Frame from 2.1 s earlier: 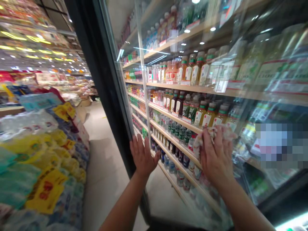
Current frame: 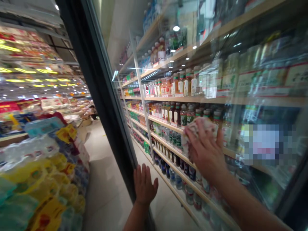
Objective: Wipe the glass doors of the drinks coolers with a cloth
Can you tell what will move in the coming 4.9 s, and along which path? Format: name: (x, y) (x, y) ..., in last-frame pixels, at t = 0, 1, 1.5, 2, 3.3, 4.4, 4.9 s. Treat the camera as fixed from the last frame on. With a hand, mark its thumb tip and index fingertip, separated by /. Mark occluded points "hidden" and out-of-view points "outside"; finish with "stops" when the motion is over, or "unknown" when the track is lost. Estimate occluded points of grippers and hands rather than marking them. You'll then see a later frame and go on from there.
pale pink patterned cloth: (198, 133) (174, 121) (240, 142) (209, 143) (242, 153) (179, 147) (171, 144)
black-framed glass cooler door: (195, 116) (200, 111) (188, 110) (184, 112) (195, 125) (185, 118) (190, 112)
left hand: (155, 175)/(148, 168) (155, 173)/(149, 167) (156, 170)/(149, 164) (156, 171)/(149, 164) (159, 177)/(153, 166) (164, 158)/(159, 149) (165, 154)/(160, 145)
right hand: (192, 143)/(187, 128) (165, 131)/(163, 115) (229, 147)/(233, 131) (201, 154)/(200, 137) (229, 161)/(236, 145) (179, 154)/(172, 144) (173, 150)/(165, 140)

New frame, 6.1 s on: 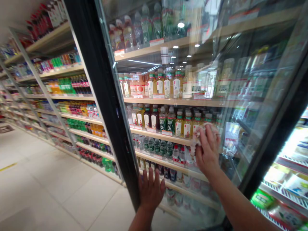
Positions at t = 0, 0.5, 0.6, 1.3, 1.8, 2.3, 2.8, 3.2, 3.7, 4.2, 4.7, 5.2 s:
pale pink patterned cloth: (205, 137) (208, 135) (202, 142) (197, 137) (209, 120) (216, 120) (228, 125) (230, 127) (231, 114) (217, 112) (171, 127) (184, 134)
black-framed glass cooler door: (188, 112) (182, 114) (181, 114) (182, 113) (183, 113) (183, 114) (183, 114) (183, 114) (183, 114) (184, 114) (184, 114) (188, 113)
left hand: (160, 178)/(159, 170) (160, 177)/(158, 171) (159, 177)/(158, 171) (160, 178)/(157, 171) (160, 177)/(157, 171) (160, 177)/(157, 171) (160, 177)/(157, 170) (159, 176)/(157, 170) (159, 177)/(156, 170) (159, 177)/(158, 170) (159, 177)/(157, 170) (170, 166)/(170, 162)
right hand: (198, 145)/(201, 132) (201, 147)/(204, 133) (198, 148)/(199, 135) (193, 146)/(192, 132) (201, 130)/(204, 112) (210, 129)/(217, 111) (221, 129)/(230, 112) (224, 132)/(234, 116) (224, 124)/(235, 106) (209, 123)/(217, 103) (168, 135)/(162, 119) (177, 147)/(180, 131)

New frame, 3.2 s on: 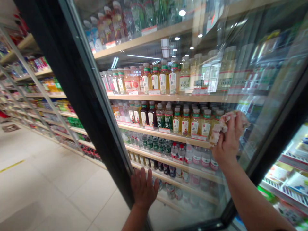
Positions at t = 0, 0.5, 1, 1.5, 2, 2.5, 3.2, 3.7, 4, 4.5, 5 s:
pale pink patterned cloth: (229, 126) (230, 111) (214, 109) (161, 127) (178, 134) (222, 139) (217, 131) (233, 126) (234, 128) (210, 140) (186, 130)
black-framed glass cooler door: (179, 110) (180, 110) (180, 110) (180, 111) (182, 111) (190, 116) (191, 119) (192, 120) (191, 120) (186, 118) (183, 118)
left hand: (154, 175)/(151, 170) (154, 176)/(150, 171) (154, 176)/(152, 171) (154, 176)/(151, 170) (163, 167)/(160, 166) (164, 148)/(157, 136) (164, 150)/(156, 138) (166, 152)/(157, 141) (164, 152)/(156, 141) (160, 160)/(154, 149) (158, 166)/(154, 156)
right hand: (222, 130)/(234, 113) (222, 122)/(235, 102) (205, 121)/(214, 99) (159, 135)/(151, 119) (170, 147)/(172, 132) (213, 144)/(227, 130) (214, 138)/(221, 121) (219, 136)/(231, 118) (221, 137)/(233, 118) (200, 150)/(209, 136) (180, 135)/(184, 113)

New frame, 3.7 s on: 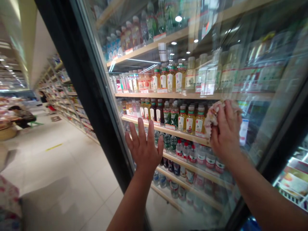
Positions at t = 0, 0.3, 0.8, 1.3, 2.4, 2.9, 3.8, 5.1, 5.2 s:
pale pink patterned cloth: (222, 117) (223, 120) (200, 130) (175, 115) (153, 66) (141, 108) (180, 55) (284, 68) (264, 69)
black-framed glass cooler door: (184, 110) (183, 111) (180, 109) (178, 109) (176, 113) (177, 112) (180, 107) (177, 106) (177, 106)
left hand: (161, 137)/(151, 123) (160, 137)/(151, 123) (156, 144)/(150, 131) (155, 149)/(150, 137) (157, 144)/(149, 133) stops
right hand: (211, 128)/(218, 109) (213, 129)/(220, 109) (193, 140)/(197, 124) (171, 122)/(170, 100) (145, 86)/(142, 61) (145, 118)/(129, 103) (170, 74)/(168, 47) (261, 79)/(298, 50) (247, 79)/(274, 50)

